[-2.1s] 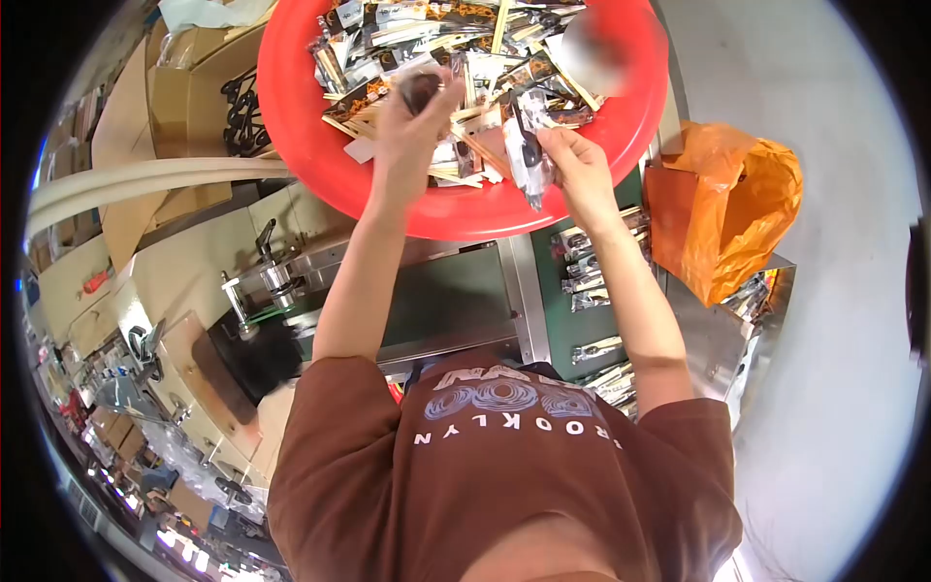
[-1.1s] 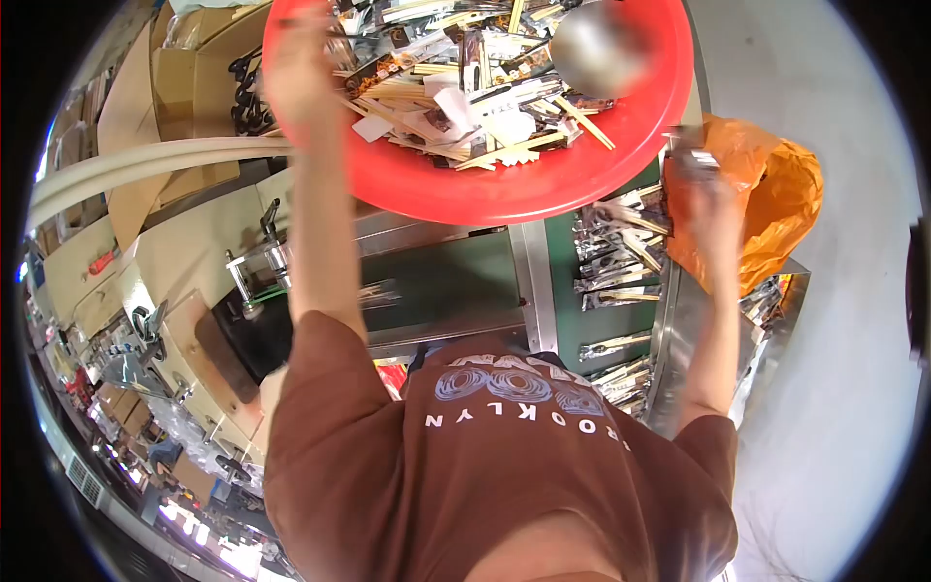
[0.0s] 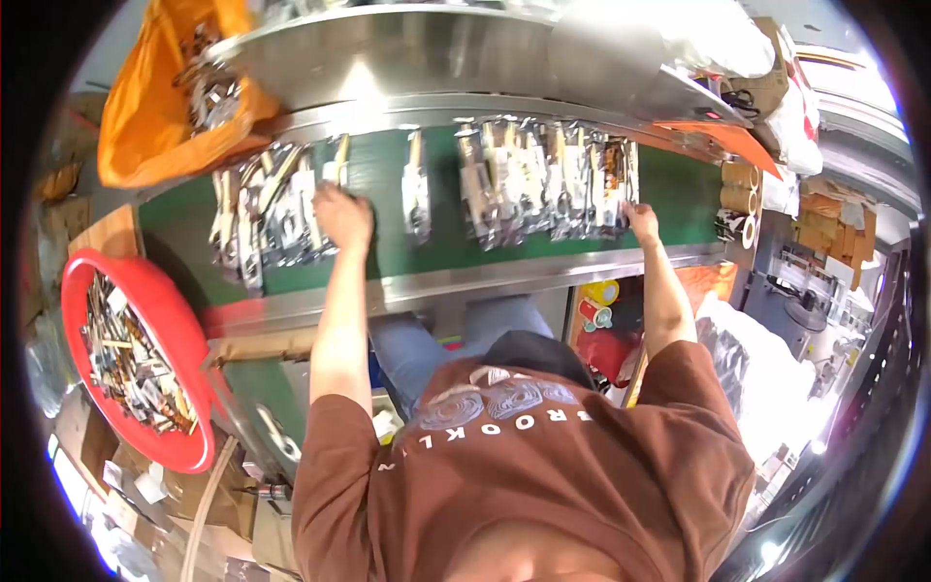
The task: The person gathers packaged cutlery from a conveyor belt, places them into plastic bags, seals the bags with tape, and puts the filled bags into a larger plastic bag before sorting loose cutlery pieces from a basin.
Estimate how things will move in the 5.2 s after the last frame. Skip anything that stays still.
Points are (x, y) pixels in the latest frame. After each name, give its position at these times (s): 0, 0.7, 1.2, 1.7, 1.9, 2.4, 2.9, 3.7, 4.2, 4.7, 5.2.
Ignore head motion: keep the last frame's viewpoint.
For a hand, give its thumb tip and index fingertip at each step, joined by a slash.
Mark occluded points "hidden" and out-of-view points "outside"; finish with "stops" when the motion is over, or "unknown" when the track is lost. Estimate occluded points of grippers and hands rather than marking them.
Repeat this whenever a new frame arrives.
bundle of wrapped cutlery packets: (541, 182) (590, 185) (515, 300) (526, 521) (504, 490) (496, 476) (504, 496) (630, 461) (723, 352) (735, 325) (698, 317)
small clear plastic bag: hidden hidden (488, 482) (488, 482) (488, 482) (495, 477) (504, 490) (625, 455) (724, 350) (734, 322) (697, 317)
orange tape dispenser with yellow tape: hidden hidden hidden (647, 404) (647, 404) (647, 404) (647, 404) (647, 404) (651, 397) (693, 386) (719, 287)
left hand: (359, 196)/(328, 182) (588, 187)/(554, 172) (515, 281)/(476, 276) (518, 505)/(507, 500) (497, 477)/(487, 475) (529, 475)/(526, 462) (502, 504)/(503, 503) (629, 450)/(631, 449) (728, 349)/(723, 347) (739, 326)/(735, 324) (716, 311)/(716, 314)
right hand: (622, 203)/(635, 207) (588, 174)/(573, 181) (494, 243)/(480, 232) (535, 520)/(518, 510) (518, 480)/(504, 478) (480, 460)/(500, 484) (493, 483)/(495, 484) (628, 472)/(631, 465) (672, 393)/(671, 400) (717, 397)/(709, 392) (740, 286)/(734, 287)

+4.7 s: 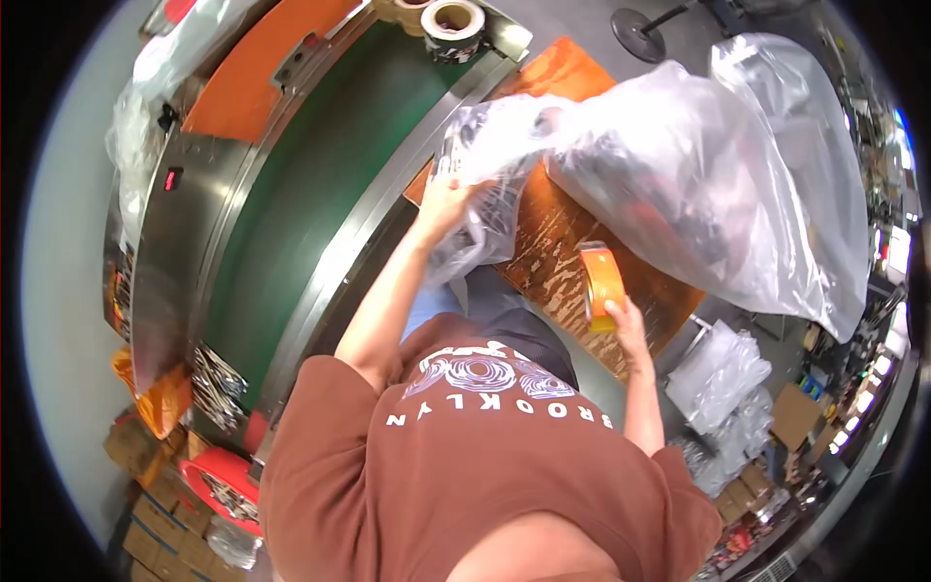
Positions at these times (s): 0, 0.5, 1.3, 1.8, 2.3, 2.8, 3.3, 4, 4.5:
bundle of wrapped cutlery packets: (477, 189) (469, 214) (478, 191) (478, 181) (480, 186) (499, 202) (454, 299) (833, 257) hidden
small clear plastic bag: (480, 182) (473, 213) (484, 187) (478, 182) (480, 186) (501, 204) (464, 302) (833, 284) hidden
orange tape dispenser with yellow tape: (601, 285) (417, 168) (632, 250) (591, 281) (579, 279) stops
large translucent plastic sack: (698, 182) (698, 182) (698, 182) (698, 182) (698, 182) (698, 182) (698, 182) (725, 184) (755, 206)
left hand: (482, 182)/(488, 180) (486, 176)/(496, 178) (473, 184)/(475, 195) (453, 172)/(459, 175) (468, 173)/(441, 148) (498, 210)/(474, 161) (443, 187)/(489, 212) (818, 83)/(800, 68) (845, 88)/(842, 94)
right hand: (607, 304)/(600, 296) (365, 172)/(397, 161) (631, 259)/(638, 256) (577, 281)/(593, 272) (528, 200)/(560, 189) (520, 214)/(503, 215) (538, 293)/(523, 281) (856, 286)/(850, 261) (777, 161)/(797, 157)

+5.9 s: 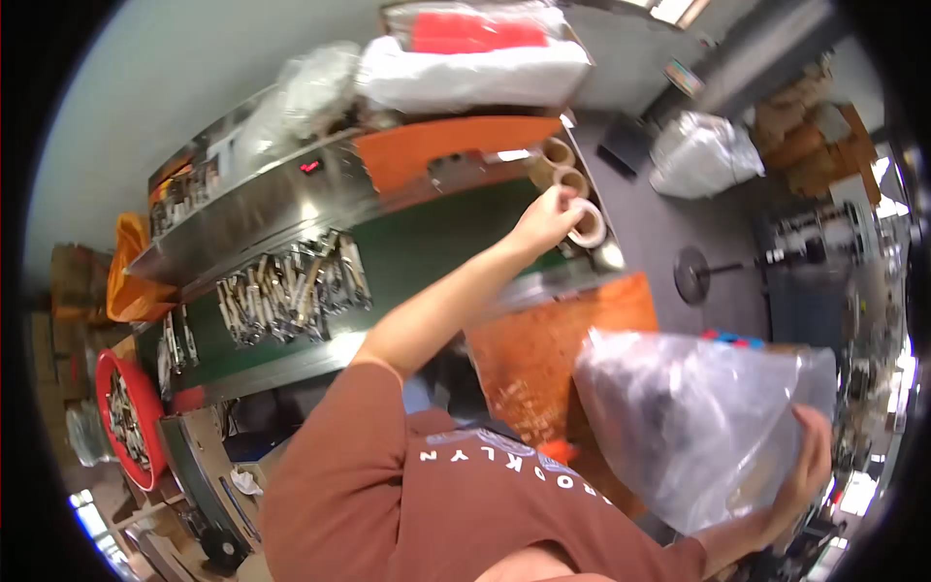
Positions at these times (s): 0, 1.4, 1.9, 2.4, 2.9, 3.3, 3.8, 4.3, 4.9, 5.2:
large translucent plastic sack: (698, 422) (736, 463) stops
small clear plastic bag: hidden (350, 157) (332, 359) (365, 541) (331, 545) stops
bundle of wrapped cutlery packets: (291, 291) (291, 291) (291, 291) (291, 291) (291, 291) (291, 291) (291, 291) (290, 292) (264, 283) (261, 264)
left hand: (579, 212)/(572, 195) (364, 258)/(388, 258) (285, 419)/(297, 411) outside outside/(337, 580) (358, 570)/(363, 564) (377, 575)/(383, 581) (205, 344)/(191, 343) (279, 294)/(284, 286) (264, 259)/(270, 263)
right hand: (813, 424)/(803, 412) (359, 228)/(364, 228) (278, 389)/(293, 388) (349, 494)/(349, 485) (302, 516)/(305, 506) (324, 532)/(332, 528) (322, 483)/(326, 480) (344, 247)/(372, 237) (294, 279)/(307, 280) (272, 238)/(286, 239)

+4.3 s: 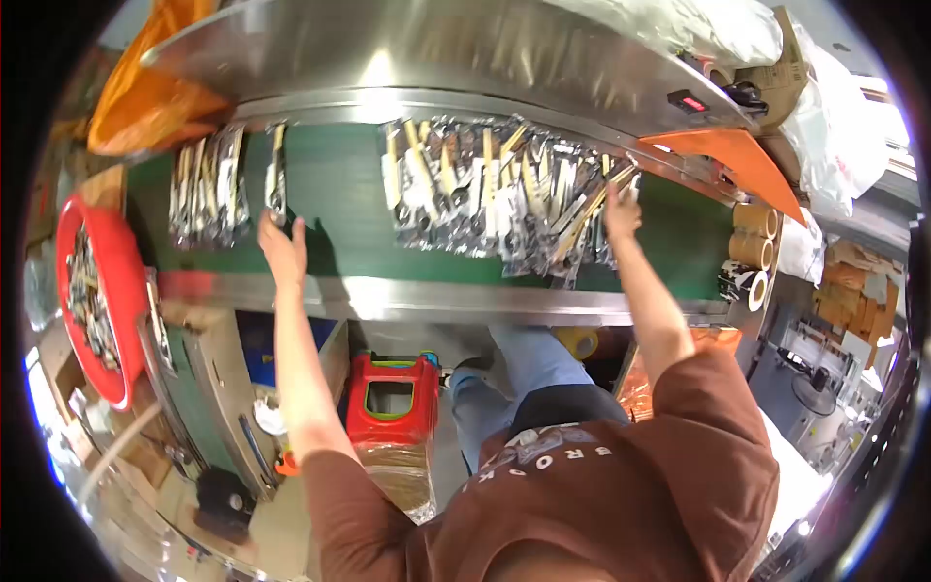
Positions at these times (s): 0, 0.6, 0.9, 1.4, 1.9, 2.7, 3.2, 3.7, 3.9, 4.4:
bundle of wrapped cutlery packets: (506, 196) (552, 221) (525, 164) (357, 469) (373, 483) hidden hidden hidden hidden hidden
left hand: (299, 219)/(266, 209) (560, 225)/(535, 199) (528, 144)/(496, 140) (372, 529)/(329, 533) (390, 534)/(383, 537) outside outside outside outside (778, 552)/(780, 549)
right hand: (609, 185)/(630, 189) (570, 206)/(561, 204) (550, 119)/(544, 125) (337, 502)/(332, 482) (368, 507)/(368, 482) outside outside outside outside (793, 540)/(796, 535)

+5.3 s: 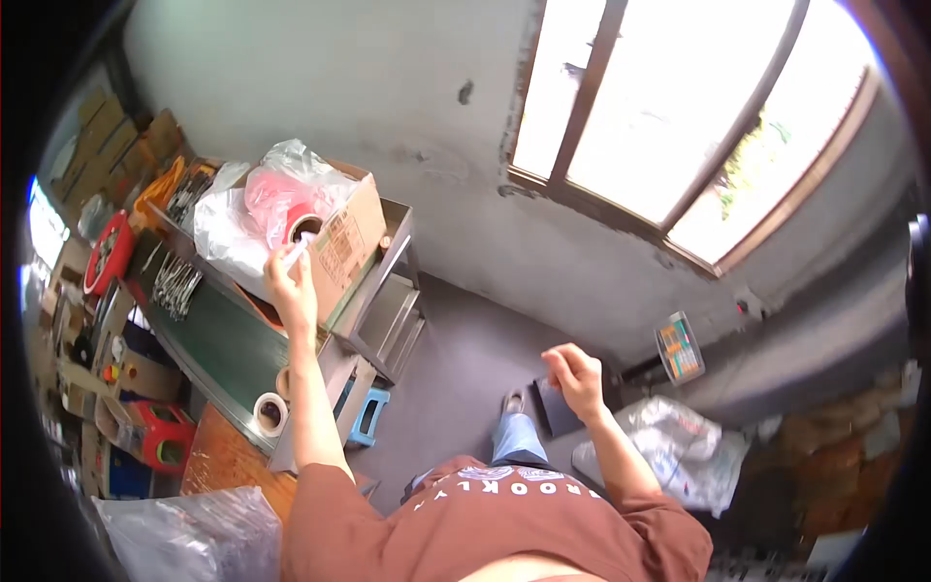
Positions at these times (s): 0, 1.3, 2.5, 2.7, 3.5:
left hand: (304, 254)/(290, 246) (261, 256)/(242, 262) (170, 139)/(164, 149) (165, 132)/(161, 139) (125, 178)/(125, 183)
right hand: (553, 354)/(548, 358) (338, 153)/(345, 166) (209, 134)/(216, 138) (196, 132)/(200, 133) (110, 143)/(110, 144)

